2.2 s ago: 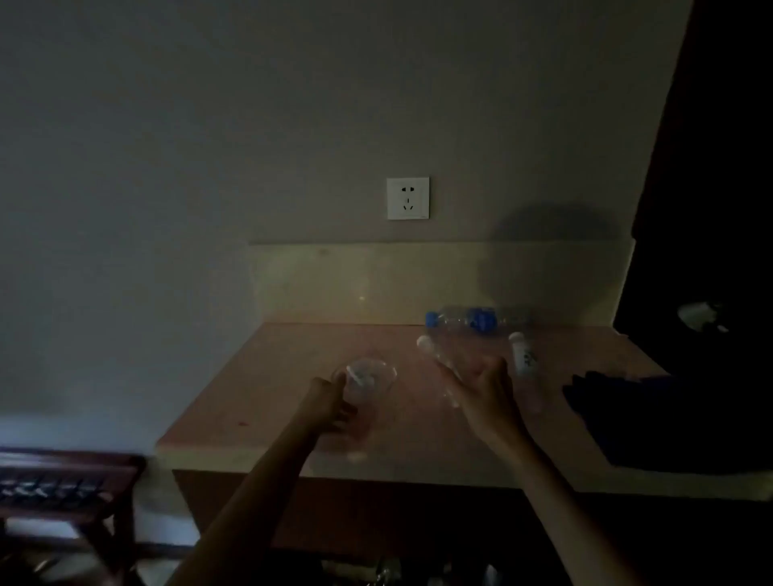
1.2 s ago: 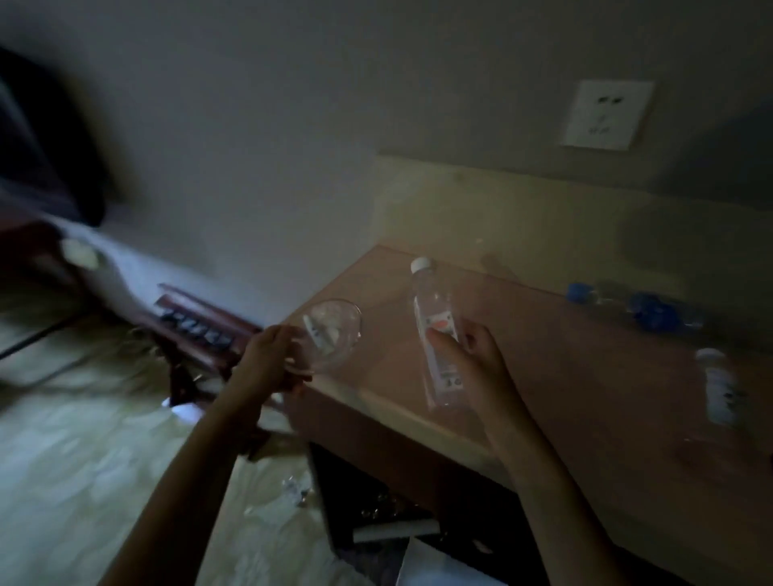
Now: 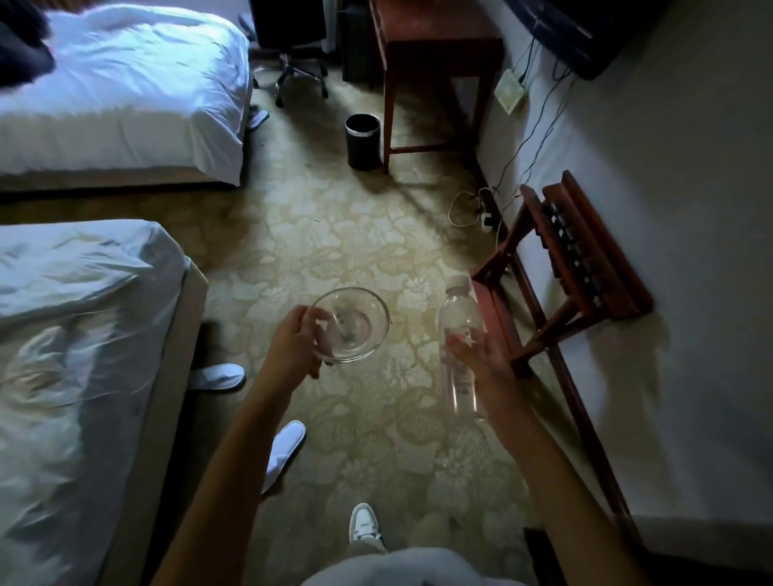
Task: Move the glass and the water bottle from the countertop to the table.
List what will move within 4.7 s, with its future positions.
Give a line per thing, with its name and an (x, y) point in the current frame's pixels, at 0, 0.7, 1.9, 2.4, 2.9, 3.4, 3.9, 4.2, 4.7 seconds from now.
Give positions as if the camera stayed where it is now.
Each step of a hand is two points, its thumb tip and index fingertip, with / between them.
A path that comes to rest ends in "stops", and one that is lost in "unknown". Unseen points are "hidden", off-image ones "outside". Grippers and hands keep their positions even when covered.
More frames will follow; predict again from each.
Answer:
clear glass dish: (349, 324) (316, 119) outside outside (414, 0) (421, 7) (421, 8) (421, 8) hidden
white-capped bottle with red and white label: (463, 348) (385, 130) (364, 13) (395, 8) (422, 9) (426, 17) stops
left hand: (310, 313)/(328, 323) (291, 118)/(304, 123) outside/(324, 3) outside/(366, 2) (412, 0)/(413, 5) (423, 7)/(421, 13) (414, 6)/(411, 15) (388, 15)/(382, 15) (347, 59)/(341, 54)
right hand: (446, 342)/(449, 333) (374, 111)/(382, 126) outside/(367, 11) outside/(398, 4) (412, 0)/(426, 3) (417, 10)/(429, 9) (410, 14)/(419, 18) (364, 45)/(366, 50) (286, 82)/(284, 84)

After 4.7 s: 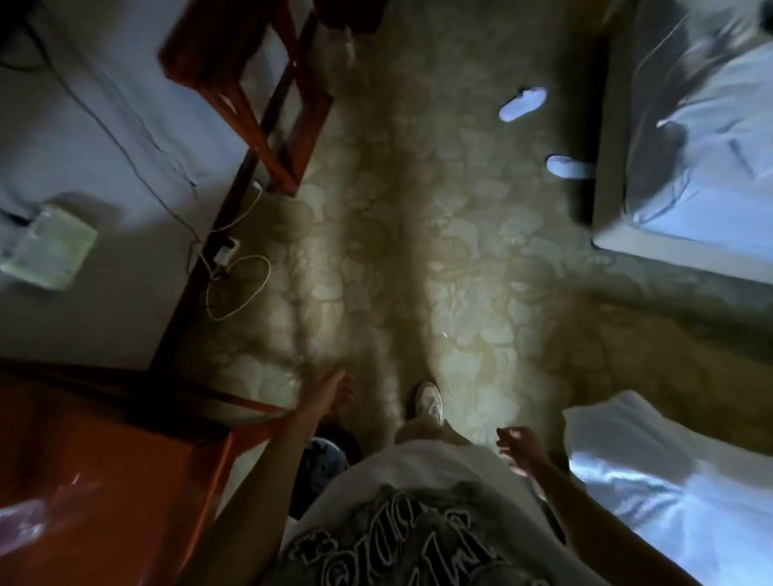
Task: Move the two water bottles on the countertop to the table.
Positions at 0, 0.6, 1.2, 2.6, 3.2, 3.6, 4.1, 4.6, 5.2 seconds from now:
left hand: (343, 372)/(354, 383) (340, 271)/(347, 272) (416, 23)/(416, 37) outside outside outside outside outside outside
right hand: (493, 436)/(496, 443) (493, 223)/(489, 231) (515, 144)/(515, 134) outside outside outside outside outside outside

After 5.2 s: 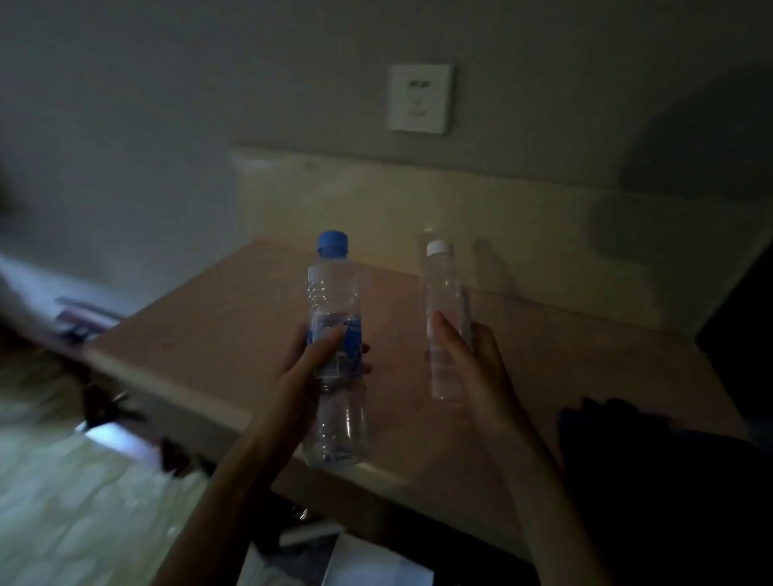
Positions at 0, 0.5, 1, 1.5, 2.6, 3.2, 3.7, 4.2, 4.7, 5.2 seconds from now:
blue-capped bottle with blue label: (335, 350) outside outside outside outside outside outside outside outside outside
white-capped bottle with white label: (447, 321) (53, 434) outside outside outside outside outside outside outside outside
left hand: (345, 335)/(350, 323) outside outside outside outside outside outside outside outside outside
right hand: (435, 321)/(435, 337) (18, 437)/(49, 420) outside outside outside outside outside outside outside outside

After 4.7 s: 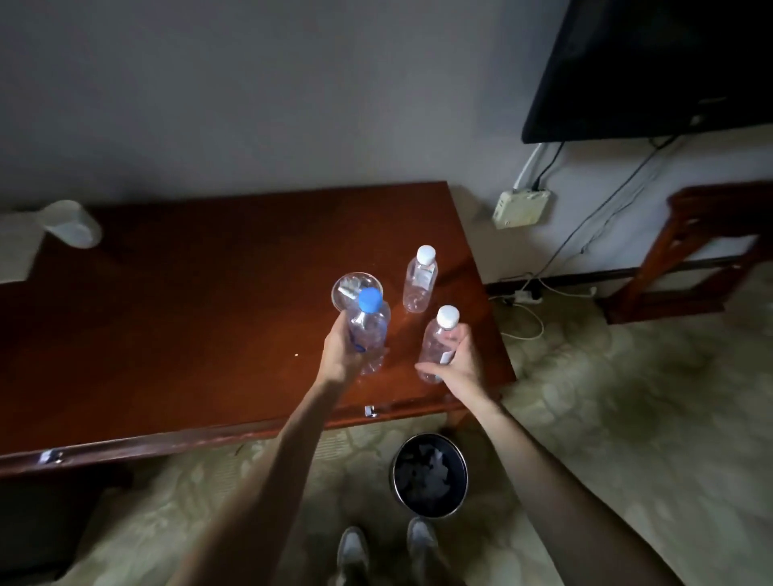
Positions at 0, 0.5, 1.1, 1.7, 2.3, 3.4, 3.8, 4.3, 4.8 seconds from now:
left hand: (388, 354)/(368, 316) (384, 353)/(361, 320) (369, 462)/(358, 457) (562, 565)/(555, 567) (642, 512)/(634, 524) unknown
right hand: (416, 373)/(444, 338) (406, 357)/(437, 327) (493, 503)/(497, 501) outside outside outside outside outside outside

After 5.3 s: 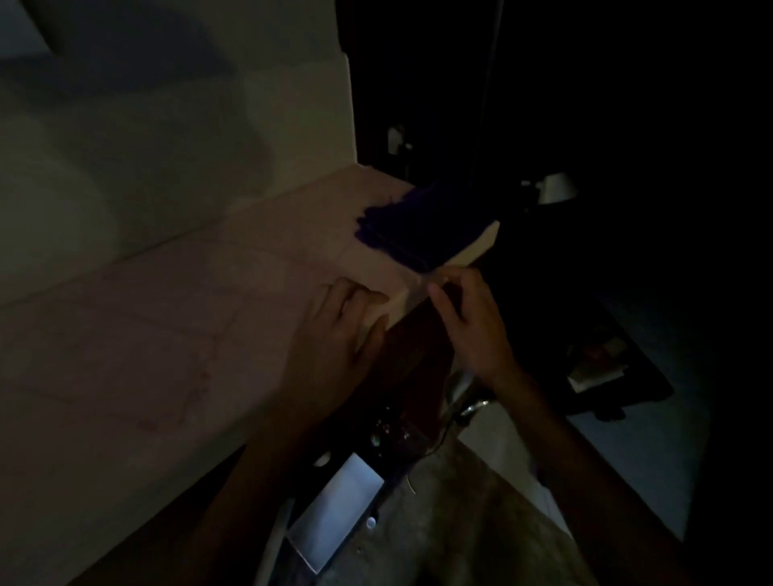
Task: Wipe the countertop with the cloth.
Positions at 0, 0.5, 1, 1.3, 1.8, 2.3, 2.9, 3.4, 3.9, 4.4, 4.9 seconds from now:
folded purple cloth: (425, 225) (417, 232) (344, 190) (362, 204) (364, 234) (319, 234) (242, 244) (282, 304) (170, 285) (170, 316) (137, 370)
left hand: (377, 324)/(375, 303) (380, 304)/(353, 289) (386, 301)/(346, 283) (387, 303)/(347, 284) (346, 335)/(306, 309) (345, 331)/(301, 309) (260, 389)/(212, 363) (257, 399)/(194, 377) (207, 435)/(123, 406) (200, 437)/(123, 403) (25, 560)/outside
right hand: (433, 287)/(437, 276) (412, 232)/(407, 205) (334, 195)/(328, 179) (354, 212)/(344, 192) (346, 251)/(320, 227) (294, 255)/(278, 229) (208, 262)/(194, 242) (244, 335)/(218, 298) (122, 315)/(108, 287) (117, 356)/(99, 315) (65, 425)/(48, 371)

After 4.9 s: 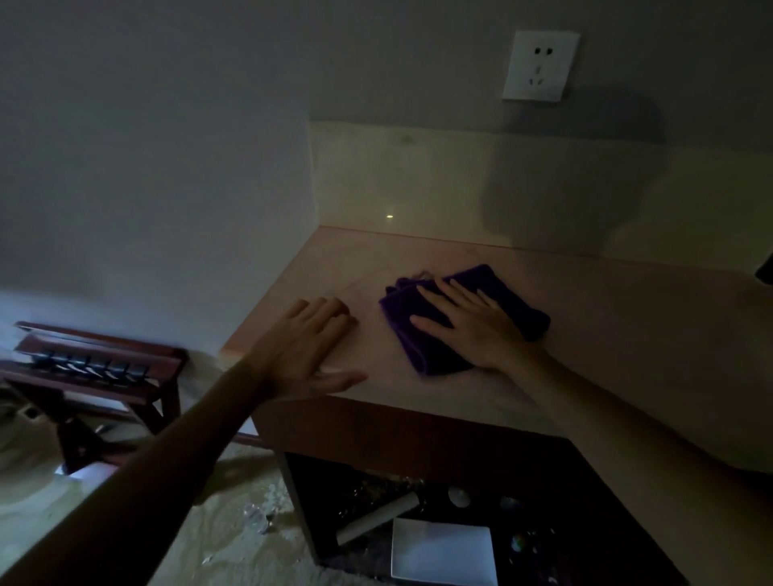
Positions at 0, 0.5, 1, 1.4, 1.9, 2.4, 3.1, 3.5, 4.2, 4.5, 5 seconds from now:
folded purple cloth: (461, 319) (422, 267) (375, 338) (348, 250) (311, 331) (325, 260) (398, 251) (589, 274) (744, 308) (753, 331) (489, 276)
left hand: (366, 371)/(351, 320) (363, 370)/(343, 317) (295, 353)/(285, 318) (303, 324)/(295, 296) (258, 307)/(252, 298) (308, 333)/(302, 310) (438, 337)/(437, 315) (557, 361)/(552, 335) (549, 371)/(537, 347) (481, 362)/(475, 333) (426, 373)/(427, 324)
right hand: (417, 320)/(421, 285) (380, 268)/(393, 248) (324, 339)/(339, 299) (307, 250)/(319, 232) (254, 342)/(261, 299) (289, 272)/(288, 250) (377, 262)/(370, 237) (565, 280)/(553, 255) (727, 299)/(722, 280) (687, 315)/(703, 292) (443, 280)/(456, 252)

